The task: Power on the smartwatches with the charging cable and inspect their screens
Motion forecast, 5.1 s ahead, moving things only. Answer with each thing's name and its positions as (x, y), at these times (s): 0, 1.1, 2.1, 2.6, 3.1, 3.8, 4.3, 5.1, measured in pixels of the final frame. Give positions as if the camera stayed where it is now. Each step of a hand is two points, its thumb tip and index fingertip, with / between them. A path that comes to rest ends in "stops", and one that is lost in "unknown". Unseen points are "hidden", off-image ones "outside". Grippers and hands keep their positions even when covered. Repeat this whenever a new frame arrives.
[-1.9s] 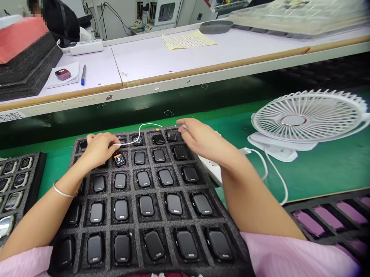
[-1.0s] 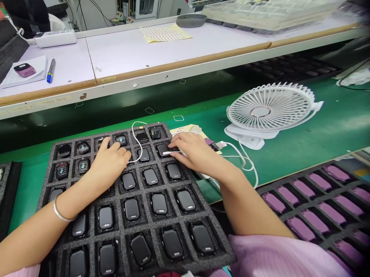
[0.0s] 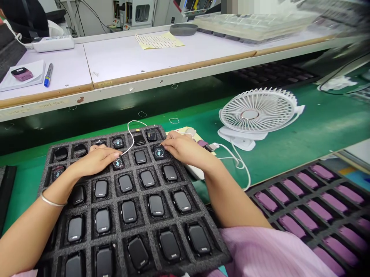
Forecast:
white charging cable: (129, 123) (129, 124) (102, 112) (127, 116) (312, 226) (119, 155) (125, 151) (130, 143)
second white charging cable: (163, 144) (172, 146) hidden hidden hidden hidden (142, 140) (138, 132)
left hand: (119, 155)/(123, 156) (118, 154)/(119, 161) (75, 122)/(71, 124) (114, 114)/(112, 114) (61, 83)/(79, 91) (51, 212)/(56, 207) (44, 195)/(49, 188) (49, 195)/(60, 191)
right hand: (164, 146)/(163, 150) (166, 144)/(162, 148) (146, 151)/(144, 153) (144, 151)/(141, 152) (144, 152)/(141, 152) (143, 153)/(145, 158) (145, 140)/(143, 142) (141, 133)/(139, 137)

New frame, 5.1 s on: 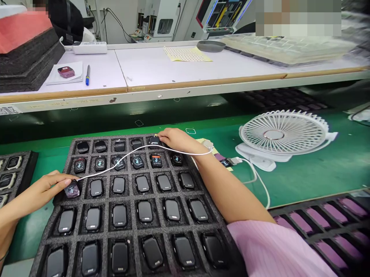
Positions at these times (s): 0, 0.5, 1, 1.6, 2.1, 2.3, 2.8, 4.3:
white charging cable: (150, 145) (148, 151) (147, 152) (146, 152) (154, 146) (155, 144) (160, 151) (155, 135)
second white charging cable: (157, 136) (159, 138) (157, 139) (158, 138) (158, 137) (158, 137) (169, 137) (202, 167)
left hand: (71, 182)/(80, 180) (75, 183)/(82, 184) (74, 182)/(79, 186) (81, 179)/(81, 181) (94, 190)/(95, 185) (91, 177)/(92, 178) (97, 178)/(93, 190) (99, 178)/(98, 182)
right hand: (160, 137)/(157, 141) (160, 141)/(158, 142) (156, 144)/(152, 147) (160, 142)/(158, 143) (160, 139)/(158, 142) (161, 139)/(158, 142) (175, 141)/(173, 143) (193, 174)/(190, 178)

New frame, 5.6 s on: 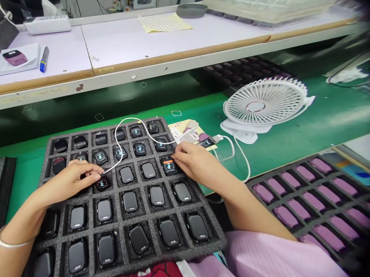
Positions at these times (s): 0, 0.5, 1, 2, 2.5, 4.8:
white charging cable: (136, 119) (136, 120) (133, 121) (125, 113) (129, 111) (137, 110)
second white charging cable: (176, 155) (171, 153) (151, 166) (138, 152) (141, 152) (210, 195)
left hand: (102, 178)/(104, 175) (102, 176)/(108, 176) (102, 174)/(106, 180) (96, 164)/(101, 172) (109, 158)/(107, 161) (117, 156)/(116, 165)
right hand: (174, 157)/(175, 163) (175, 153)/(176, 159) (157, 165)/(155, 170) (142, 150)/(142, 158) (143, 151)/(144, 157) (203, 190)/(199, 193)

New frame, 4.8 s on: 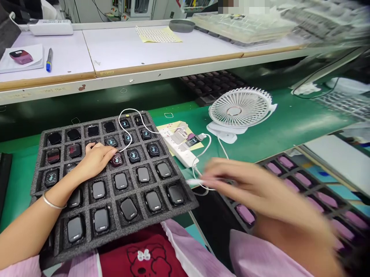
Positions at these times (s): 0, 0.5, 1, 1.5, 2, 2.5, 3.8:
white charging cable: (134, 110) (137, 110) (135, 111) (137, 108) (113, 137) (113, 140) (111, 140)
second white charging cable: (195, 182) (173, 175) (170, 170) (168, 160) (199, 193) (199, 195) (149, 175)
left hand: (116, 151)/(113, 160) (117, 151)/(115, 160) (120, 153)/(118, 162) (119, 145)/(116, 148) (54, 191)/(52, 193) (50, 211)/(52, 199) (48, 200)/(55, 200)
right hand: (189, 178)/(187, 181) (180, 172)/(174, 176) (177, 168)/(171, 174) (170, 162)/(168, 168) (167, 166)/(165, 169) (167, 164)/(165, 167) (155, 174)/(152, 177)

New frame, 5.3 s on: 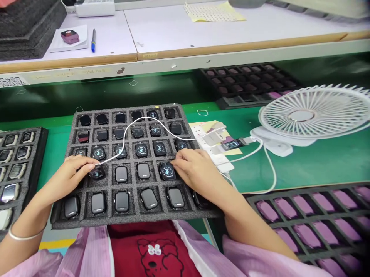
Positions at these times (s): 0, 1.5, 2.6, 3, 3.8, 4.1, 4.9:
white charging cable: (150, 119) (142, 121) (150, 111) (151, 113) (151, 113) (154, 113) (158, 113)
second white charging cable: (230, 180) (220, 178) (231, 185) (231, 185) (230, 184) (178, 161) (232, 222)
left hand: (96, 166)/(99, 165) (100, 168)/(100, 172) (120, 165)/(122, 161) (122, 166)/(127, 168) (122, 166)/(127, 168) (121, 166)/(126, 167) (122, 164)/(122, 165)
right hand: (174, 163)/(173, 169) (153, 164)/(154, 170) (152, 165)/(152, 170) (151, 166)/(151, 172) (152, 165)/(152, 171) (183, 163)/(177, 166) (212, 187)/(204, 189)

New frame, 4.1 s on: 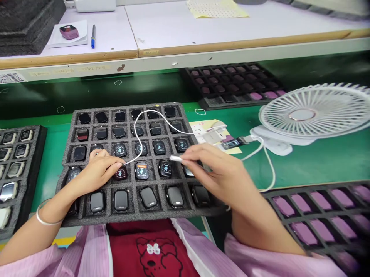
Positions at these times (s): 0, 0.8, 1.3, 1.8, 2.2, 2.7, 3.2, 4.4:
white charging cable: (153, 111) (157, 111) (145, 150) (139, 142) (143, 135) (137, 135) (139, 136) (143, 136)
second white charging cable: (177, 159) (230, 220) (224, 220) (227, 217) (209, 184) (207, 184) (183, 203) (236, 191)
left hand: (120, 164)/(125, 165) (121, 163)/(121, 163) (63, 212)/(66, 211) (63, 205)/(64, 194) (59, 200)/(73, 192) (60, 199)/(72, 189) (66, 197)/(72, 194) (100, 206)/(100, 198)
right hand: (183, 161)/(176, 164) (211, 185)/(203, 187) (208, 192)/(200, 188) (210, 184)/(203, 187) (211, 184)/(205, 188) (210, 184)/(205, 188) (197, 197)/(192, 203) (183, 188)/(180, 192)

